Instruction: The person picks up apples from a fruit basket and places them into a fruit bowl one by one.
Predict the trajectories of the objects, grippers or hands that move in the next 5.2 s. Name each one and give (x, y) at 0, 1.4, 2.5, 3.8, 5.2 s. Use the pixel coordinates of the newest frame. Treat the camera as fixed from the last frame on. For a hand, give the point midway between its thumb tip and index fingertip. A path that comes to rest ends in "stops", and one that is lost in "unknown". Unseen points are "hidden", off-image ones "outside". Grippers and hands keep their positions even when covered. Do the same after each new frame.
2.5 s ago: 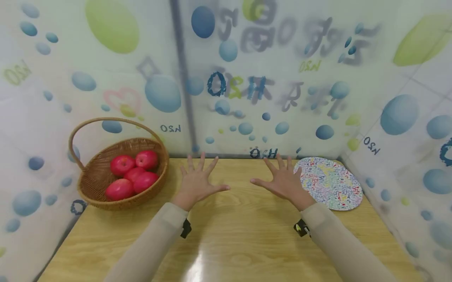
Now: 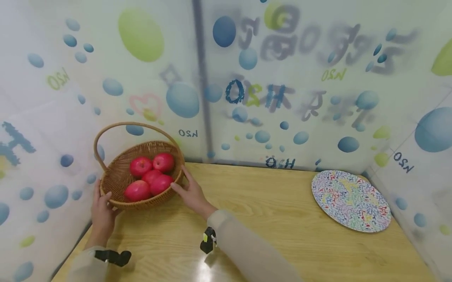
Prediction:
wicker basket with handle: (143, 174) (156, 177) (189, 179) (231, 177) (255, 178)
red apple: (162, 185) (177, 190) (207, 193) (246, 194) (270, 195)
red apple: (137, 191) (151, 197) (182, 197) (221, 196) (245, 195)
red apple: (151, 177) (164, 181) (194, 183) (232, 182) (255, 182)
left hand: (98, 185) (112, 193) (149, 189) (194, 186) (219, 178)
right hand: (173, 174) (188, 180) (220, 184) (261, 184) (286, 183)

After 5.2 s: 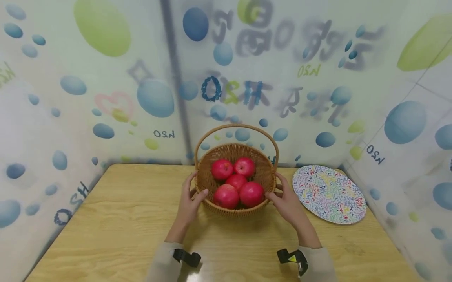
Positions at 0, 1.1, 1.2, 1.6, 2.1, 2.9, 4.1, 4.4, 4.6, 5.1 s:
red apple: (251, 194) (251, 194) (251, 194) (250, 193) (250, 192) (250, 186) (280, 180) (291, 177) (302, 176) (316, 181)
right hand: (267, 181) (243, 187) (241, 187) (238, 187) (239, 189) (242, 183) (278, 180) (289, 176) (300, 175) (314, 178)

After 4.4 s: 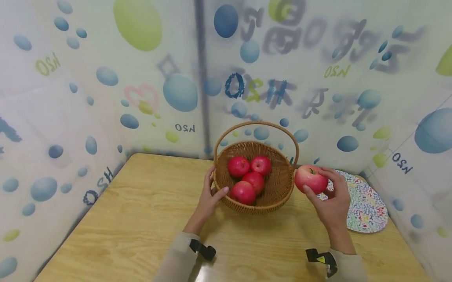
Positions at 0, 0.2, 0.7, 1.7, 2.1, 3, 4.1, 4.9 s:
red apple: (311, 180) (323, 180) (336, 186) (335, 197) stops
right hand: (309, 179) (320, 178) (333, 182) (331, 193) (331, 195) (334, 193) (276, 179) (243, 181)

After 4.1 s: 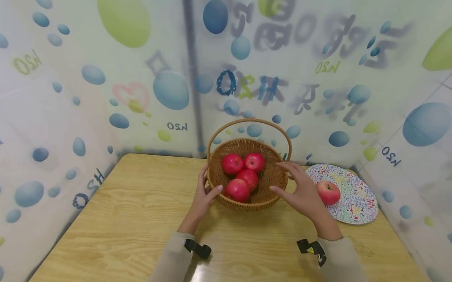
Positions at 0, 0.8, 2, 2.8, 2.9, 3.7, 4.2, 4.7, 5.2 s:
red apple: (237, 190) (237, 190) (236, 189) (236, 188) (237, 186) (249, 178) (268, 177) (295, 183) (316, 190)
right hand: (270, 176) (237, 179) (227, 188) (229, 188) (230, 185) (242, 175) (263, 175) (291, 181) (313, 189)

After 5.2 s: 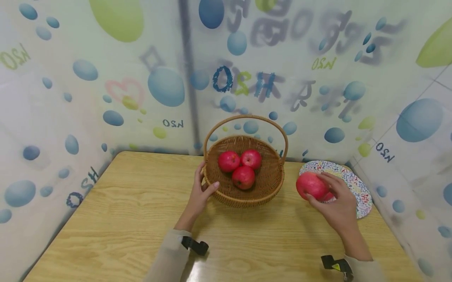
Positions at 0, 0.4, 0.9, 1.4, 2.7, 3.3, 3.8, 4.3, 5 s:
red apple: (312, 186) (330, 193) (345, 200) stops
right hand: (310, 185) (326, 192) (338, 196) (341, 202) (343, 200) (341, 198) (339, 198) (335, 187) (278, 168)

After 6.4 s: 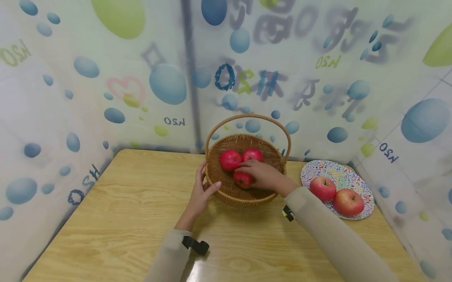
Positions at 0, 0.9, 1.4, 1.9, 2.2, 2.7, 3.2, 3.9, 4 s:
red apple: (244, 177) (246, 181) (247, 175) (254, 172) (264, 171) (289, 169) (334, 167) (363, 172) (364, 174)
right hand: (237, 179) (237, 184) (240, 176) (246, 172) (255, 173) (283, 171) (330, 164) (363, 167) (365, 168)

